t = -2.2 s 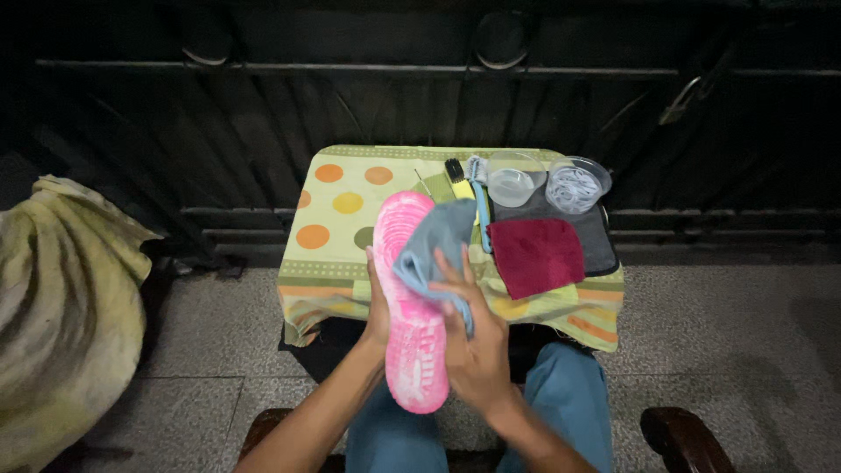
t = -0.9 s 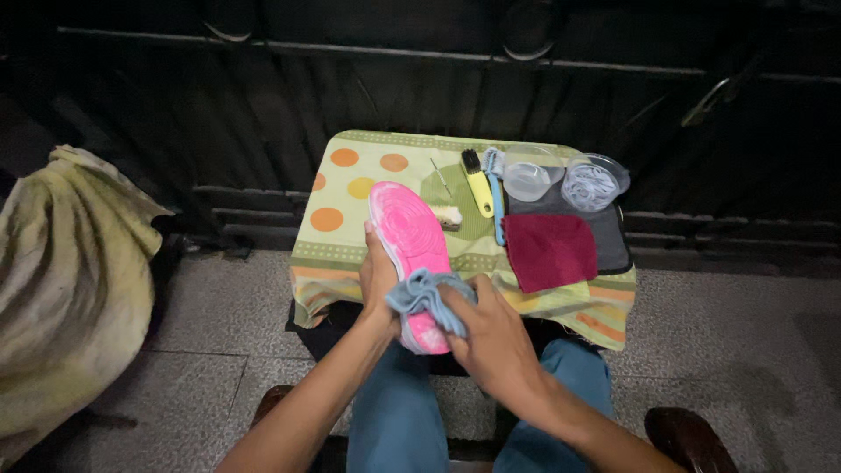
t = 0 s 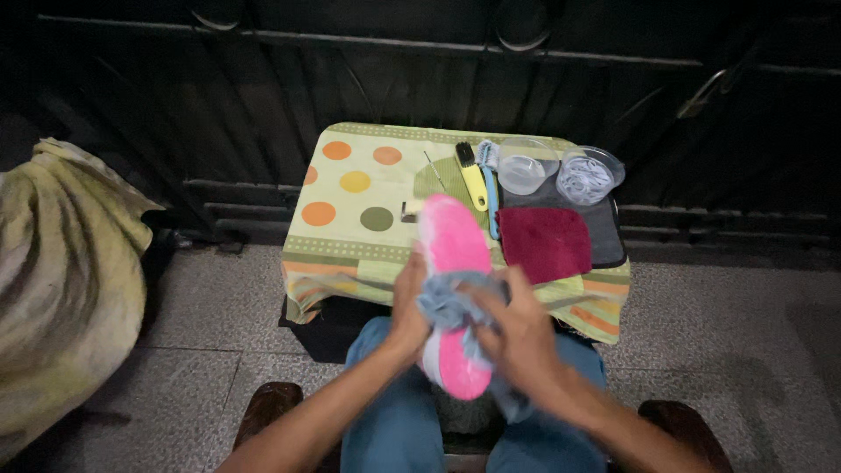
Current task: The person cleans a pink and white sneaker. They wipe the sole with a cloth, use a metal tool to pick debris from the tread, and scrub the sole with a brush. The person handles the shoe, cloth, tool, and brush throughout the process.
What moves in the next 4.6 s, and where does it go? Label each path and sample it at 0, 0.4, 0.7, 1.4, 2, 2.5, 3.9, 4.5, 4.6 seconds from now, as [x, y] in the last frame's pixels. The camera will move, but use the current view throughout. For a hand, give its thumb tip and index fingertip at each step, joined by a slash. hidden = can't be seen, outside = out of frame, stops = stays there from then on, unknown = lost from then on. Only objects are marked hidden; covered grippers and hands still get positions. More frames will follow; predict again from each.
pink and white sneaker: [455, 297] [439, 275] [446, 274] [459, 287] [465, 308] [464, 309] [507, 315] [467, 339] [469, 330]
light blue cloth: [457, 302] [435, 337] [462, 313] [501, 317] [493, 286] [491, 287] [557, 263] [459, 284] [465, 280]
left hand: [415, 250]/[439, 270] [415, 239]/[417, 257] [449, 252]/[425, 263] [472, 270]/[439, 269] [473, 283]/[448, 280] [464, 276]/[447, 277] [512, 281]/[497, 269] [439, 250]/[465, 276] [438, 265]/[465, 290]
right hand: [471, 316]/[459, 289] [451, 385]/[428, 345] [465, 346]/[455, 313] [485, 296]/[489, 277] [483, 301]/[497, 273] [481, 297]/[493, 280] [555, 221]/[556, 226] [445, 311]/[445, 256] [455, 298]/[450, 247]

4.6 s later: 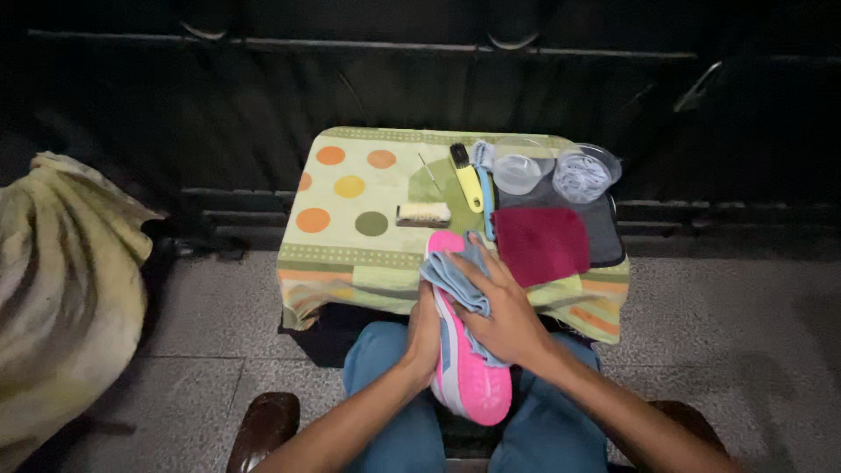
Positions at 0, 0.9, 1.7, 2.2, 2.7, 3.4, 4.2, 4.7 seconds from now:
pink and white sneaker: [464, 335] [465, 338] [447, 306] [443, 309] [448, 320] [432, 296] [408, 279] [394, 277]
light blue cloth: [457, 285] [467, 305] [528, 273] [547, 263] [451, 303] [429, 351] [439, 349] [465, 326]
dark red cloth: [543, 244] [543, 244] [549, 228] [550, 210] [562, 229] stops
left hand: [430, 270]/[459, 294] [434, 277]/[453, 312] [420, 237]/[460, 261] [410, 248]/[455, 258] [412, 253]/[441, 287] [394, 251]/[427, 282] [368, 217]/[403, 244] [338, 231]/[377, 239]
right hand: [448, 304]/[441, 252] [483, 345]/[463, 281] [514, 270]/[516, 247] [544, 228]/[548, 240] [455, 334]/[444, 299] [439, 371]/[437, 348] [441, 381]/[449, 350] [473, 337]/[460, 311]

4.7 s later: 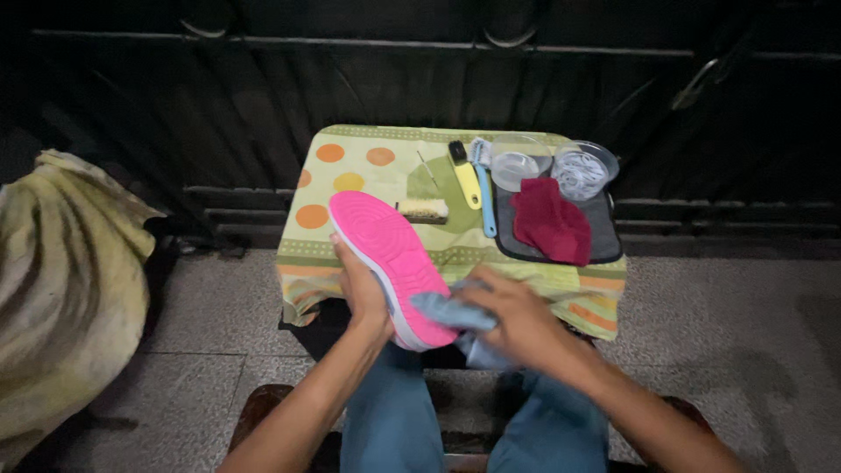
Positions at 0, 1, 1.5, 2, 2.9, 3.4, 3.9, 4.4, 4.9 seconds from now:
pink and white sneaker: [393, 271] [460, 298] [432, 279] [426, 277] [422, 271] [429, 273] [471, 326] [455, 307] [476, 333]
light blue cloth: [463, 319] [482, 277] [463, 302] [457, 311] [444, 351] [433, 367] [557, 230] [492, 281] [530, 265]
left hand: [337, 224]/[376, 233] [425, 253]/[437, 249] [382, 236]/[428, 223] [378, 237]/[418, 225] [373, 238]/[412, 232] [379, 236]/[413, 241] [447, 266]/[461, 310] [421, 256]/[435, 275] [459, 271]/[478, 313]
right hand: [471, 330]/[458, 304] [482, 289]/[478, 261] [472, 322]/[467, 288] [469, 330]/[460, 293] [455, 355]/[437, 326] [434, 389]/[429, 351] [554, 236]/[569, 203] [495, 309]/[482, 269] [519, 265]/[528, 237]

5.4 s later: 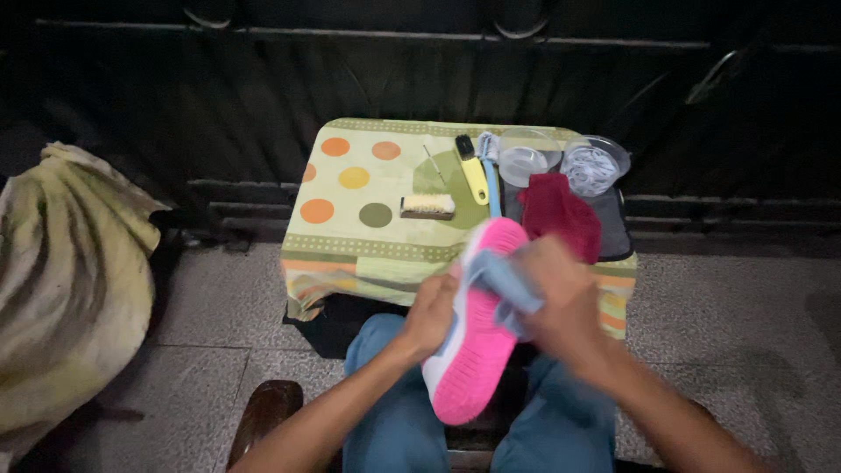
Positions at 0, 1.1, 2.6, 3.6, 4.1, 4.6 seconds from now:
pink and white sneaker: [473, 323] [443, 285] [443, 283] [440, 276] [487, 359] [413, 265]
light blue cloth: [503, 285] [485, 296] [453, 376] [462, 349] [558, 242] [494, 280]
left hand: [451, 276]/[456, 302] [408, 235]/[434, 274] [410, 241]/[423, 287] [408, 235]/[433, 268] [501, 308]/[478, 340] [372, 217]/[405, 236]
right hand: [508, 294]/[514, 268] [466, 304]/[480, 282] [443, 399]/[438, 383] [451, 351]/[459, 348] [547, 240]/[562, 241] [496, 277]/[506, 262]

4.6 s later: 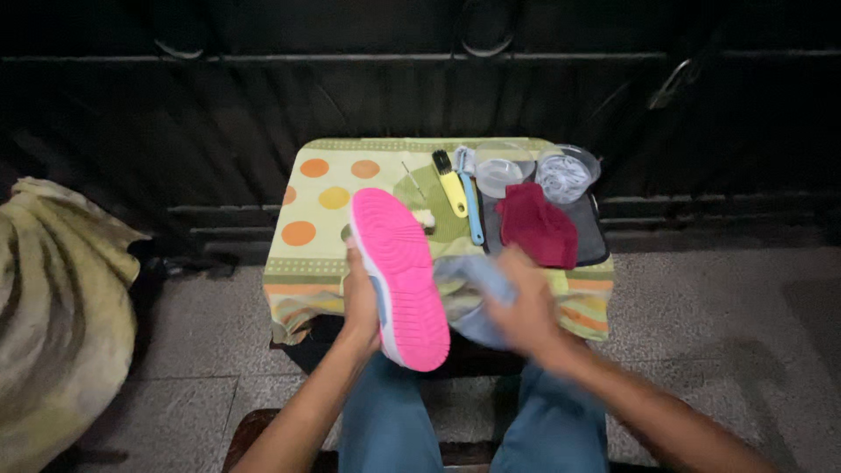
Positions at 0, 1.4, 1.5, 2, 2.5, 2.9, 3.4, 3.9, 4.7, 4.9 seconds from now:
pink and white sneaker: [399, 279] [404, 292] [408, 295] [414, 305] [444, 334] [442, 353] [447, 343] [443, 328] [449, 334] [450, 337]
light blue cloth: [476, 292] [526, 230] stops
thin metal pick: [413, 180] [508, 137] [514, 144] [515, 147] [515, 259] [489, 308] [507, 305] [497, 293] [502, 298] [504, 295]
left hand: [357, 233]/[391, 250] [348, 246]/[404, 243] [349, 248]/[401, 242] [355, 250]/[409, 243] [393, 278]/[427, 282] [410, 297]/[437, 309] [411, 289]/[432, 296] [419, 269]/[441, 272] [422, 277]/[446, 277] [425, 280]/[448, 278]
right hand: [482, 286]/[490, 271] [527, 135]/[529, 135] [528, 149]/[528, 150] [532, 148]/[531, 149] [560, 238]/[529, 235] [515, 332]/[493, 316] [496, 314]/[485, 296] [479, 295]/[476, 290] [490, 309]/[483, 300] [494, 311]/[488, 302]

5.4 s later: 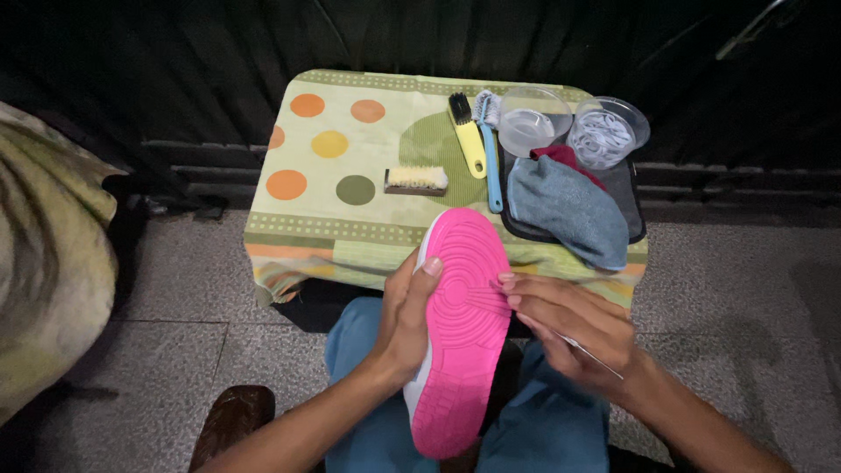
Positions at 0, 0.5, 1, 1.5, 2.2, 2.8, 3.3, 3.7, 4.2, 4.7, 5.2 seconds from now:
pink and white sneaker: [459, 331] [457, 331] [458, 335] [459, 333] [460, 336] [461, 337] [462, 339] [461, 336] [469, 349] [464, 340] [462, 342]
thin metal pick: [559, 332] [548, 324] [556, 320] [549, 319] [546, 329] [547, 328] [547, 327] [540, 336] [568, 325] [549, 327] [541, 335]
left hand: [435, 259]/[461, 253] [438, 257]/[461, 247] [441, 261]/[464, 261] [438, 269]/[447, 283] [432, 267]/[449, 275] [433, 267]/[454, 270] [433, 265]/[454, 272] [444, 275]/[450, 289] [449, 279]/[468, 278] [437, 273]/[457, 273] [439, 275]/[452, 289]

